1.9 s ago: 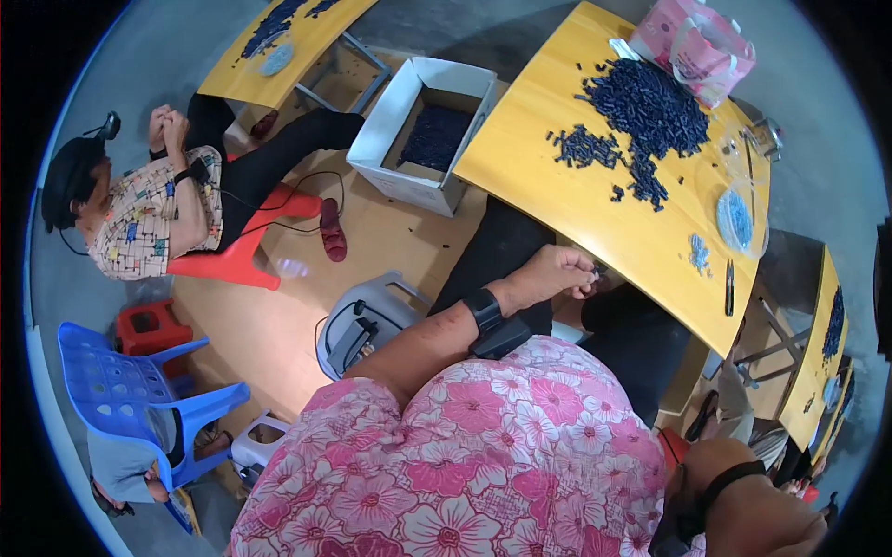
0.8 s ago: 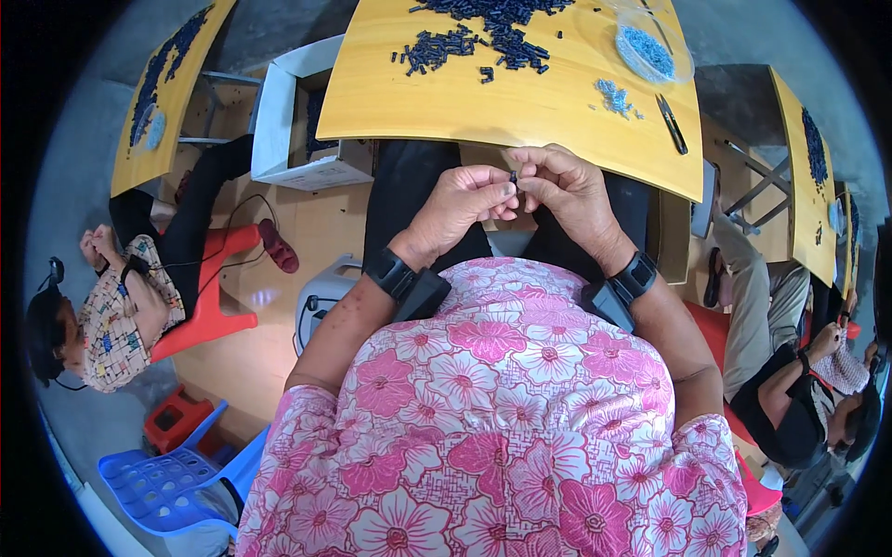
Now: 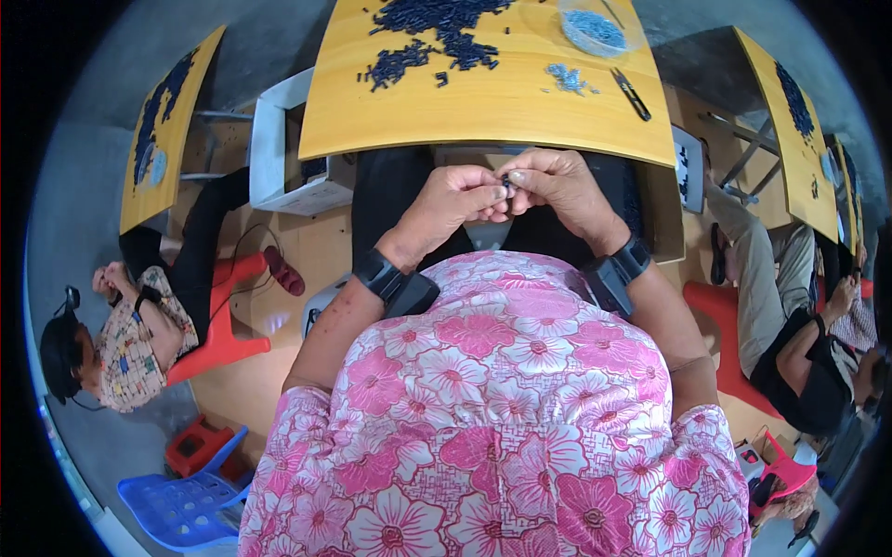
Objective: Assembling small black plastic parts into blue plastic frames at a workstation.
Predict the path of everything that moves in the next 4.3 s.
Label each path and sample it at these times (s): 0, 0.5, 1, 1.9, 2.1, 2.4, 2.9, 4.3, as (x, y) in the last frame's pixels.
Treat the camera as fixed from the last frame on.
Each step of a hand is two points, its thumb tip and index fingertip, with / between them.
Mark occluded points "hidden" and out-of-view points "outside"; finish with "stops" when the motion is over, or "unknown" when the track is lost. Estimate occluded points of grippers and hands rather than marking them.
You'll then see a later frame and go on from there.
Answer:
small black plastic part: (506, 182) (479, 193) (481, 186) (483, 174) (486, 177) (488, 178) (489, 179) (481, 181)
left hand: (497, 191)/(503, 198) (477, 201)/(483, 203) (470, 189)/(475, 180) (474, 183)/(482, 167) (474, 183)/(483, 170) (475, 182)/(483, 171) (475, 183)/(483, 170) (501, 194)/(499, 170)
right hand: (512, 173)/(497, 176) (489, 182)/(480, 188) (482, 176)/(480, 197) (490, 183)/(479, 171) (492, 183)/(478, 171) (493, 183)/(475, 174) (496, 177)/(477, 181) (489, 189)/(479, 175)

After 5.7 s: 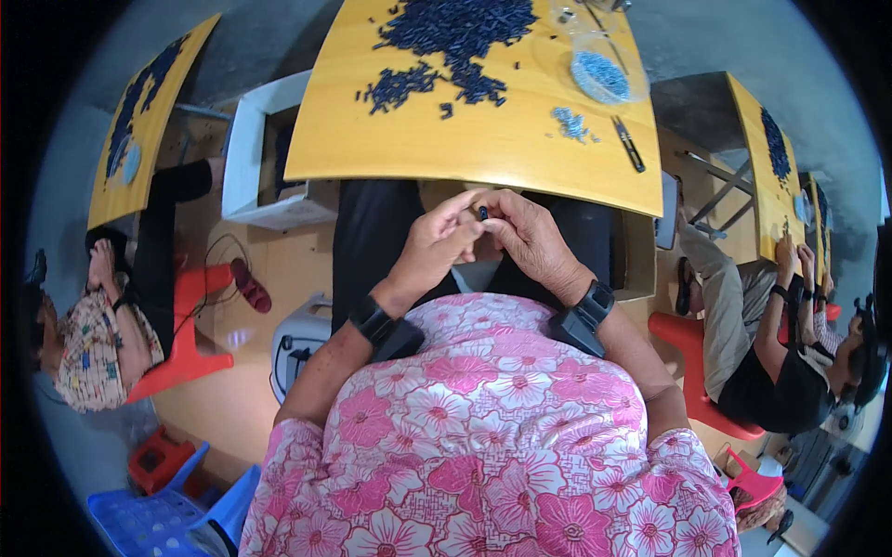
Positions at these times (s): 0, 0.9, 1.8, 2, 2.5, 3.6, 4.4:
small black plastic part: hidden hidden (506, 105) (504, 108) (506, 142) (488, 201) (483, 217)
left hand: (482, 224)/(487, 196) (465, 224)/(473, 209) (471, 220)/(481, 207) (474, 221)/(484, 206) (473, 223)/(484, 207) (479, 210)/(488, 205) (479, 221)/(482, 219)
right hand: (490, 224)/(487, 206) (671, 236)/(678, 230) (515, 108)/(512, 102) (512, 107)/(513, 108) (515, 147)/(512, 138) (493, 213)/(485, 200) (562, 141)/(560, 135)

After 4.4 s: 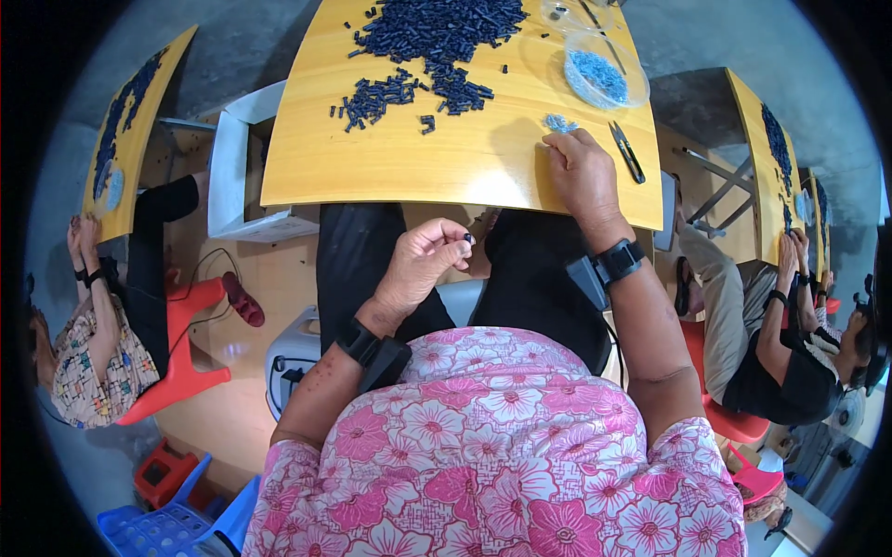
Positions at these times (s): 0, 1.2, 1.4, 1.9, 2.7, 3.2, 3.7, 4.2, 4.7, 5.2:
tiny light blue plastic insert: hidden (509, 158) (486, 191) (469, 225) (468, 229) hidden hidden hidden hidden hidden
right hand: (553, 152)/(551, 146) (523, 166)/(517, 159) (498, 197)/(488, 190) (478, 220)/(468, 218) (477, 228)/(469, 224) (479, 246)/(460, 225) (475, 231)/(463, 223) (479, 236)/(467, 227) (476, 201)/(464, 192) (449, 140)/(440, 132)

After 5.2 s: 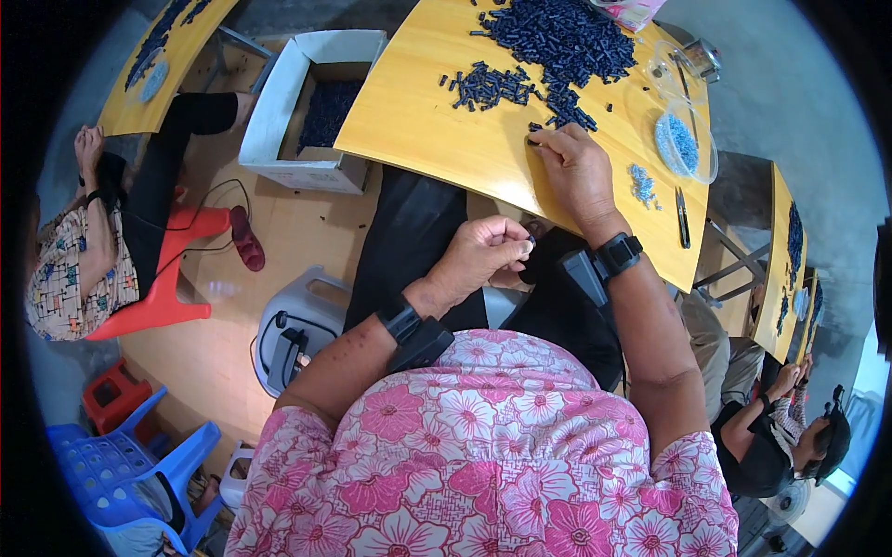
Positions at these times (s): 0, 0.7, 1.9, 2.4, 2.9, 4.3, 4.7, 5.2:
small black plastic tube: (532, 142) hidden (539, 239) (538, 240) stops
right hand: (544, 154)/(538, 143) (544, 181)/(549, 177) (545, 237)/(534, 226) (546, 238)/(538, 228) (542, 243)/(536, 231) (536, 247)/(529, 230) (539, 244)/(527, 231) (542, 240)/(525, 235)

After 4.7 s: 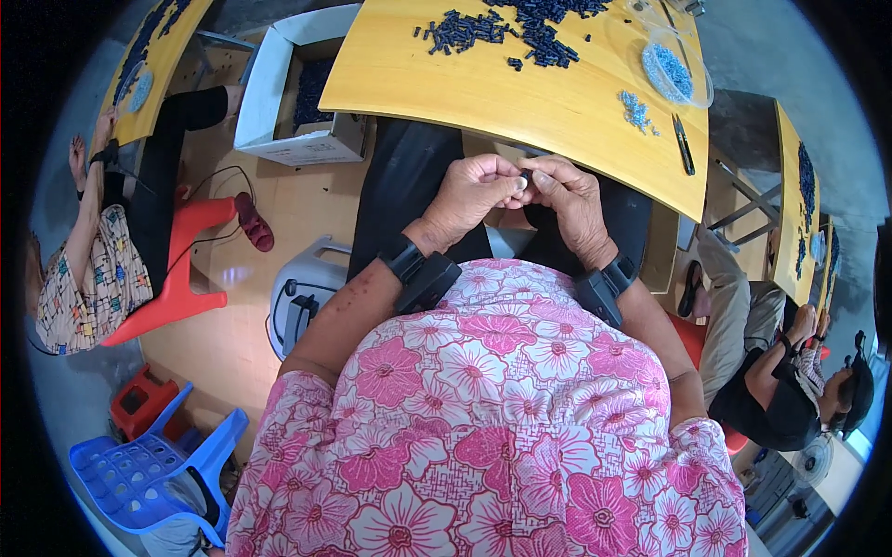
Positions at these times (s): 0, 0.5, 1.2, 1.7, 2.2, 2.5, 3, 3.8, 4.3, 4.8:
small black plastic part: (524, 178) (524, 182) (524, 183) (520, 183) (519, 166) (520, 168) (520, 172) (514, 180) (577, 159) hidden
small black plastic tube: (527, 174) (527, 178) (527, 179) (524, 181) (522, 165) (523, 167) (522, 171) (514, 179) (577, 159) hidden
left hand: (518, 181)/(522, 181) (518, 185)/(524, 184) (518, 184)/(523, 187) (515, 185)/(522, 187) (514, 173)/(518, 168) (515, 177)/(518, 168) (522, 182)/(526, 161) (525, 193)/(531, 171) (512, 179)/(520, 160) (512, 181)/(519, 167)
right hand: (534, 178)/(521, 166) (537, 173)/(520, 170) (539, 176)/(520, 171) (531, 180)/(517, 174) (538, 169)/(513, 179) (534, 162)/(511, 186) (529, 170)/(510, 178) (522, 188)/(511, 180) (577, 171)/(575, 161) (698, 240)/(704, 231)

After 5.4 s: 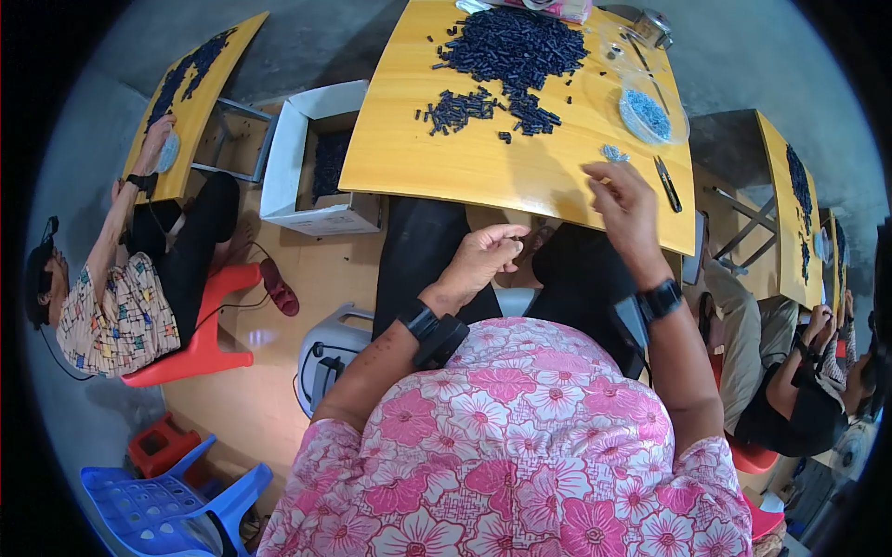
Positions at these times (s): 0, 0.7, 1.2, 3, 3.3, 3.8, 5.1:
small black plastic part: hidden hidden hidden hidden (539, 140) (542, 150) (522, 223)
right hand: (594, 185)/(588, 170) (519, 163)/(511, 145) (547, 154)/(545, 144) (542, 147)/(547, 133) (541, 146)/(550, 139) (548, 157)/(553, 151) (528, 232)/(528, 226)

